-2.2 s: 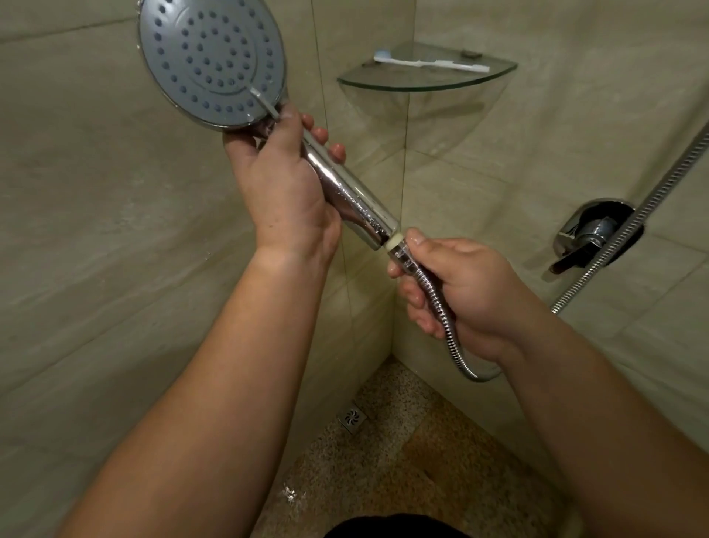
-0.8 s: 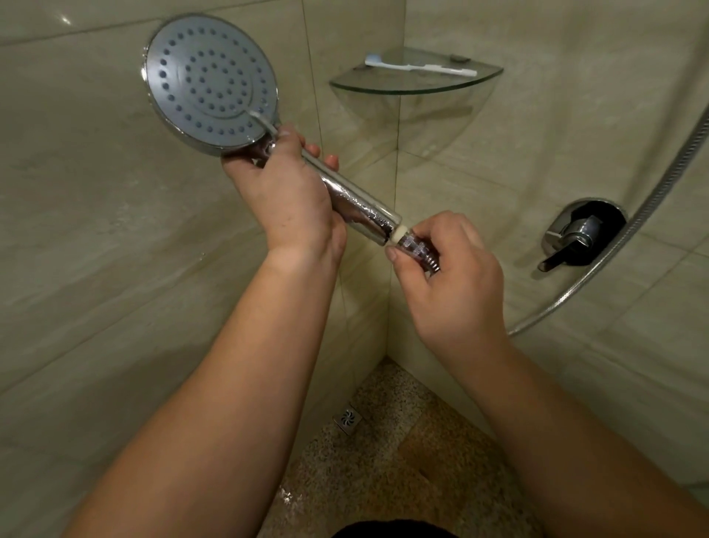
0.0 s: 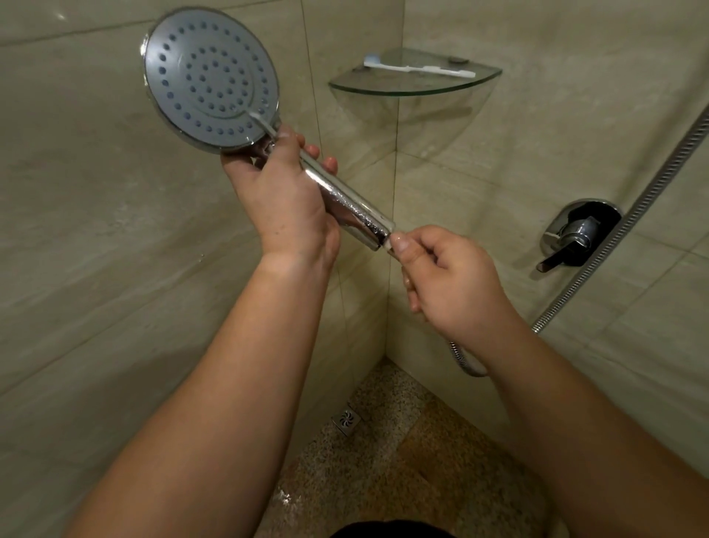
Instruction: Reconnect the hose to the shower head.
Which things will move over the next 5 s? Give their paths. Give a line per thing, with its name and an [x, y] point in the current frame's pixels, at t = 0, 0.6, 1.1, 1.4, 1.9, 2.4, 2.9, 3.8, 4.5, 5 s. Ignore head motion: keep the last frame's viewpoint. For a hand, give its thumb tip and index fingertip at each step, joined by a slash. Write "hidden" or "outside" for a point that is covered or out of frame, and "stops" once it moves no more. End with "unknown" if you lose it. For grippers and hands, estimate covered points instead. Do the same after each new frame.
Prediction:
chrome handheld shower head: [266, 133] [265, 134] [271, 128] [274, 129] [275, 131] [278, 121] [274, 124] [268, 123] [277, 129] [280, 125]
flexible metal shower hose: [571, 291] [570, 281] [553, 239] [553, 237] [564, 257] [545, 229] [569, 254] [562, 251] [574, 264] [564, 263]
left hand: [293, 144]/[269, 132] [292, 144]/[269, 134] [296, 133]/[278, 124] [298, 136]/[281, 127] [301, 135]/[283, 122] [304, 124]/[286, 112] [300, 127]/[280, 115] [296, 130]/[278, 120] [302, 134]/[281, 118] [305, 132]/[284, 117]
right hand: [395, 235]/[394, 256] [391, 243]/[396, 235] [388, 251]/[399, 239] [399, 236]/[388, 261] [401, 231]/[382, 261] [403, 238]/[388, 261] [403, 236]/[388, 253] [402, 244]/[393, 270] [406, 236]/[392, 267] [409, 238]/[395, 271]

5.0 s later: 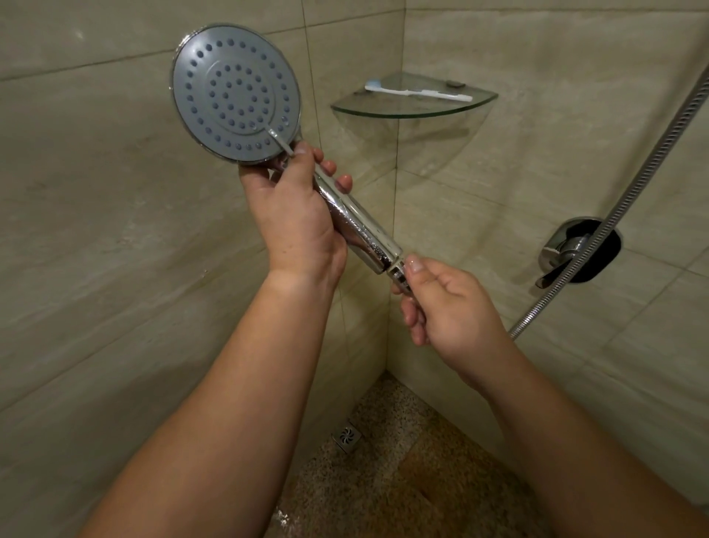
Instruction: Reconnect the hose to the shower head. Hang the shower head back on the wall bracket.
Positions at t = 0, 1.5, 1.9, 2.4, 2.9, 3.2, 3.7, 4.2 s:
chrome handheld shower head: [285, 149] [304, 176] [308, 172] [308, 179] [354, 201] [389, 244] [365, 298] [373, 282]
flexible metal shower hose: [559, 284] [557, 292] [547, 282] [548, 288] [553, 276] [564, 244] [562, 246] [552, 238]
chrome faucet lever: [556, 272] [556, 272] [556, 272] [556, 272] [556, 272] [556, 272] [575, 269] [570, 265]
left hand: [308, 155]/[289, 141] [325, 183]/[311, 171] [331, 174]/[321, 165] [328, 183]/[319, 175] [366, 208]/[366, 196] [389, 257]/[395, 237] [371, 306]/[378, 294] [391, 293]/[377, 284]
right hand: [408, 258]/[395, 290] [395, 287]/[402, 312] [403, 274]/[399, 322] [389, 286]/[396, 319] [429, 285]/[409, 322] [503, 276]/[508, 278] [545, 286]/[551, 272] [543, 273]/[549, 267]

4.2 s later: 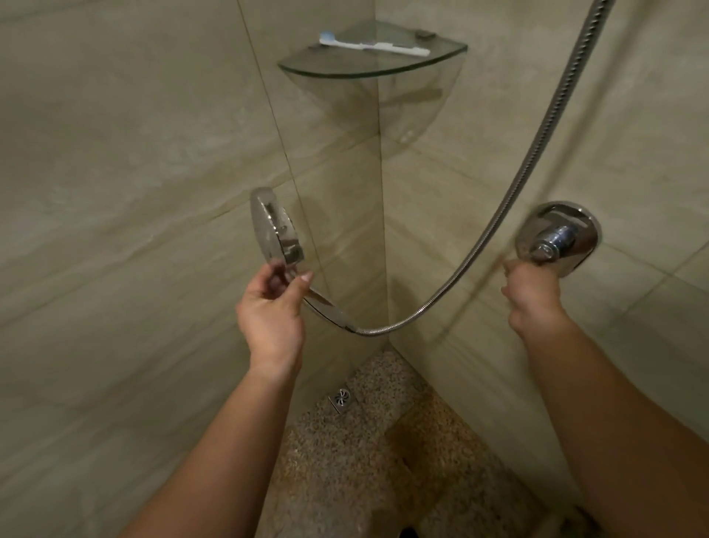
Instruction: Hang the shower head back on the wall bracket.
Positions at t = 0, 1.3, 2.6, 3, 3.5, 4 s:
chrome handheld shower head: [288, 261] [276, 259] [271, 270] [272, 265] [287, 249] [319, 167]
flexible metal shower hose: [493, 226] [500, 220] [464, 212] [491, 222] [499, 215] [537, 283]
left hand: [306, 273]/[294, 262] [302, 275]/[281, 263] [294, 284]/[273, 274] [295, 282]/[273, 270] [298, 259]/[294, 249] [323, 185]/[324, 167]
right hand: [505, 263]/[521, 257] [518, 256]/[514, 260] [514, 262]/[512, 264] [511, 267]/[513, 265] [469, 309]/[472, 310] [318, 231]/[335, 216]

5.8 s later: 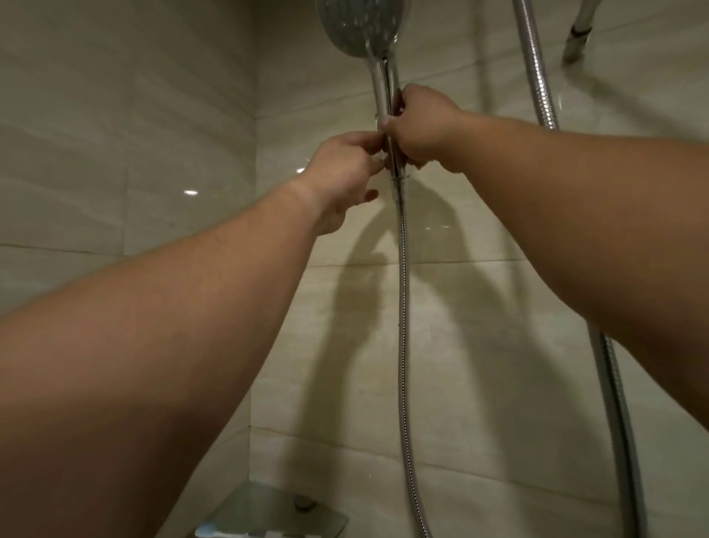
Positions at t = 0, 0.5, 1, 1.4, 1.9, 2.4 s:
chrome handheld shower head: [381, 69] [379, 48] [377, 30] [376, 17] [377, 28] [375, 28]
flexible metal shower hose: [405, 433] [400, 396] [395, 363] [392, 339] [371, 332] [379, 343]

